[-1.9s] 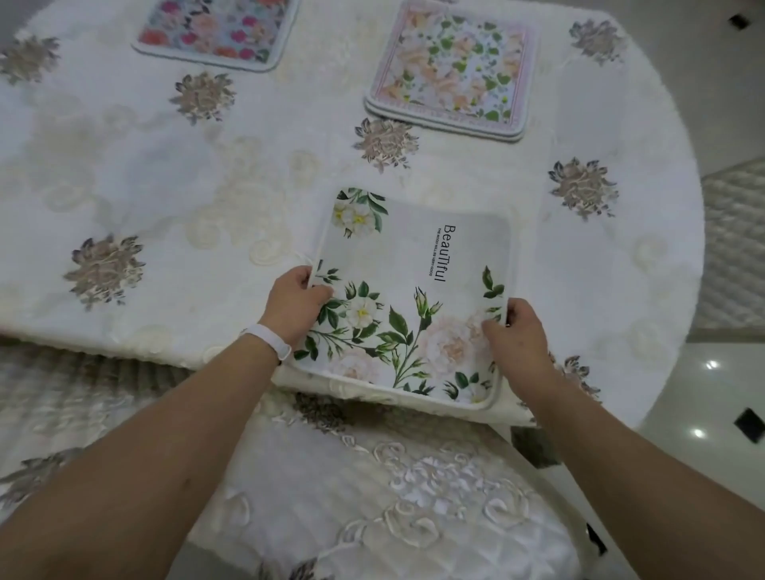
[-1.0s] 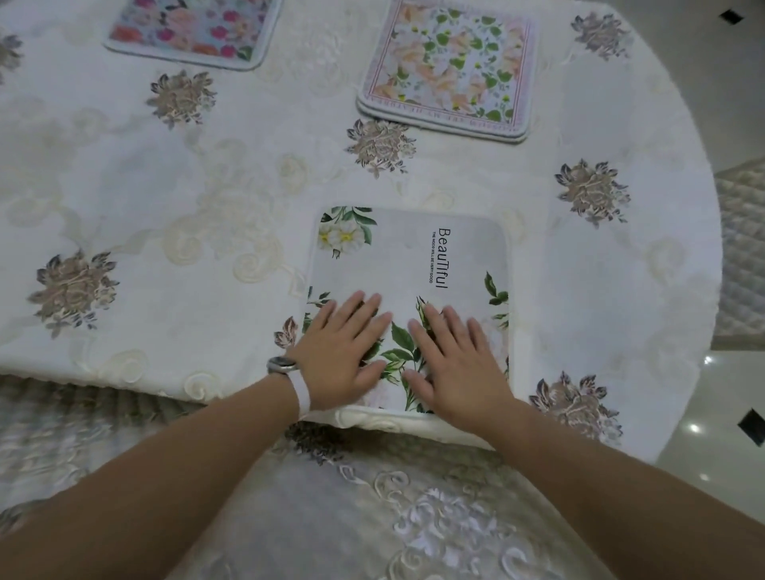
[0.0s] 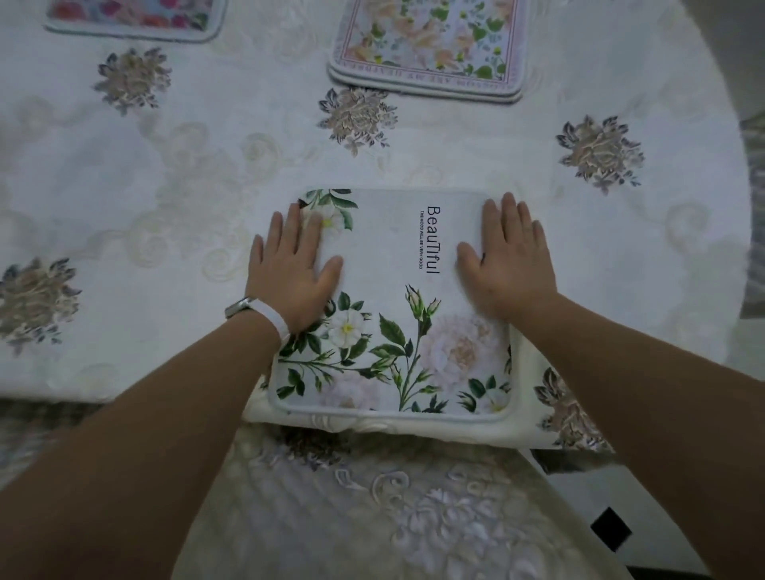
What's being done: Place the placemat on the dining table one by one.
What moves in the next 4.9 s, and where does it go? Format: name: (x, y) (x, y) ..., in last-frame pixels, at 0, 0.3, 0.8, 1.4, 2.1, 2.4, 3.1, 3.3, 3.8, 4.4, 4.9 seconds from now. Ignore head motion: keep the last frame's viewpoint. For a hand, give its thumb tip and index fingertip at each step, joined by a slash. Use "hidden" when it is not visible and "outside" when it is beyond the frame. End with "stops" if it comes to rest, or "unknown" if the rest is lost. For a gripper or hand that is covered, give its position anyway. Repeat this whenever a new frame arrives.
left hand: (335, 257)/(313, 213) (340, 345)/(316, 295) (374, 362)/(363, 307) (326, 393)/(328, 356) (672, 426)/(614, 378) outside outside outside outside outside outside
right hand: (467, 243)/(495, 202) (448, 335)/(471, 284) (411, 357)/(416, 305) (520, 360)/(520, 343) outside outside outside outside outside outside outside

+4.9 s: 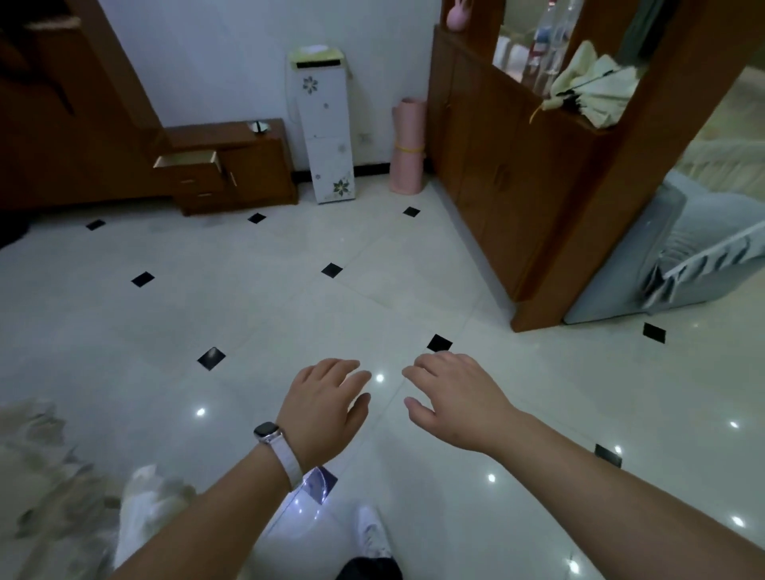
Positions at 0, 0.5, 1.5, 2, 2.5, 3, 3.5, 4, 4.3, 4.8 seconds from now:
left hand: (362, 397)/(362, 382) (253, 308)/(251, 301) (75, 263)/(65, 263) outside outside outside outside outside outside outside
right hand: (409, 399)/(412, 378) (292, 305)/(300, 300) (122, 234)/(126, 239) outside outside outside outside outside outside outside

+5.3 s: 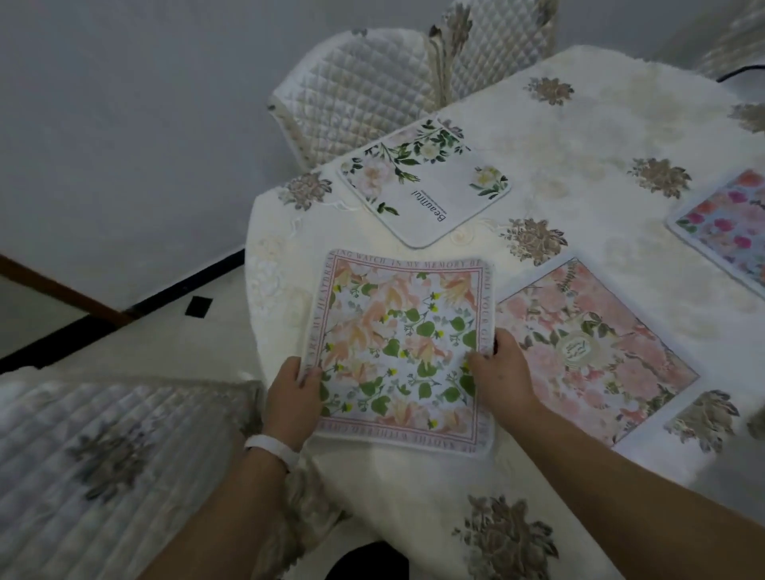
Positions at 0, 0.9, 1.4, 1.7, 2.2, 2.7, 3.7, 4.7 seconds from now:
peach flower and green leaf placemat with lettered border: (399, 349) (359, 341) (367, 334) (365, 334) (364, 341) stops
left hand: (317, 368)/(310, 383) (309, 396)/(305, 407) (323, 392)/(312, 409) (326, 400)/(296, 389) (343, 310)/(334, 285) (327, 277)/(319, 255) (360, 384)/(329, 354) (366, 408)/(351, 387)
right hand: (475, 351)/(475, 338) (418, 301)/(415, 289) (425, 296)/(421, 288) (416, 306)/(428, 274) (351, 314)/(350, 284) (333, 285)/(329, 259) (399, 360)/(401, 322) (454, 386)/(454, 353)

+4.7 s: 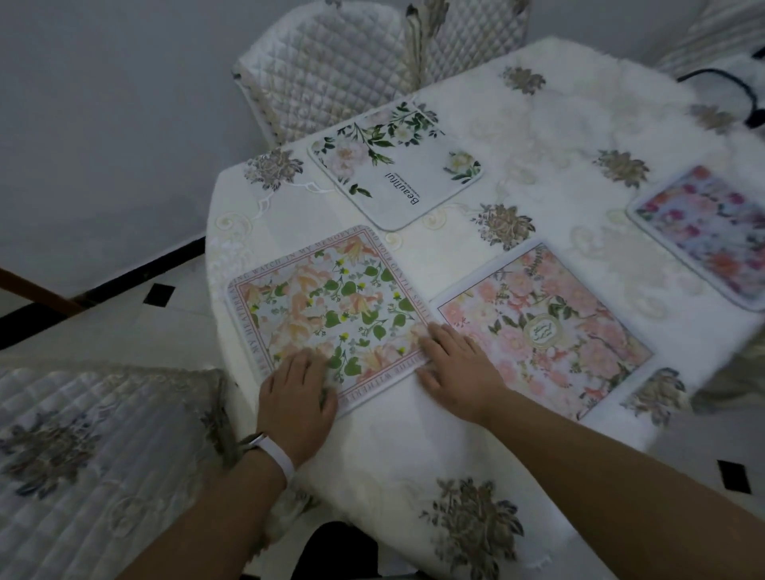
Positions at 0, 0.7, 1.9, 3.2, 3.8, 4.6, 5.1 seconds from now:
pink rose placemat with oval label: (541, 331) (533, 333) (576, 350) outside outside outside outside
left hand: (331, 390)/(317, 369) (485, 386)/(468, 368) (538, 371)/(529, 361) outside outside outside outside
right hand: (421, 366)/(422, 334) (587, 312)/(590, 297) (676, 337)/(676, 340) outside outside outside outside

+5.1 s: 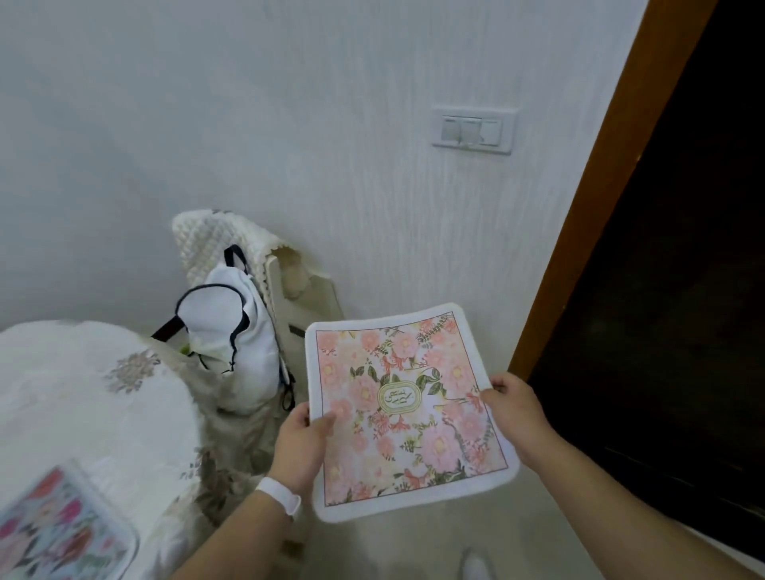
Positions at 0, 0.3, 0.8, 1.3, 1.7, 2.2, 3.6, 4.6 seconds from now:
pink rose placemat with oval label: (400, 399) (365, 374) (261, 362) (145, 347) (76, 360) (48, 352) (50, 388) (56, 399)
left hand: (332, 412)/(332, 406) (311, 399)/(305, 394) (211, 402)/(210, 401) (90, 395)/(85, 389) (13, 415)/(8, 406) outside (51, 388)/(37, 387) outside
right hand: (483, 392)/(476, 388) (430, 349)/(426, 347) (319, 325)/(315, 324) (203, 305)/(202, 306) (139, 322)/(138, 322) (108, 323)/(109, 323) (61, 386)/(47, 379) (53, 356)/(52, 338)

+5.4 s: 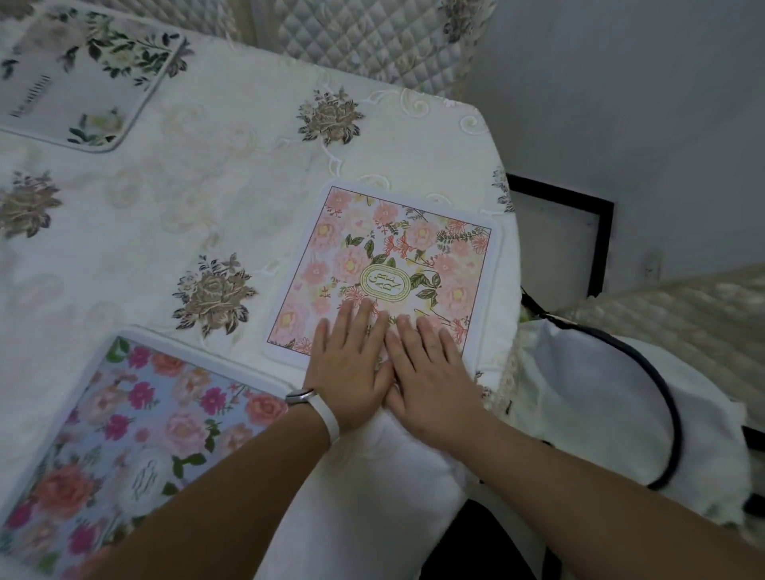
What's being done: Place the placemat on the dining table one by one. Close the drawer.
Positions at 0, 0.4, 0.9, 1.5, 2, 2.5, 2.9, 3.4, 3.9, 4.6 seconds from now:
pink rose placemat with oval label: (385, 283) (388, 294) (387, 295) (388, 284) (371, 271) (371, 271) (371, 271) (371, 271) (371, 271) hidden
left hand: (392, 356)/(382, 311) (369, 273)/(360, 233) (376, 207)/(360, 172) (326, 305)/(301, 264) (300, 396)/(297, 364) (260, 478)/(246, 423) outside outside unknown
right hand: (385, 380)/(394, 339) (365, 292)/(367, 251) (409, 219)/(420, 186) (445, 307)/(468, 268) (446, 373)/(450, 356) (398, 412)/(397, 370) (340, 572)/(308, 474) outside unknown

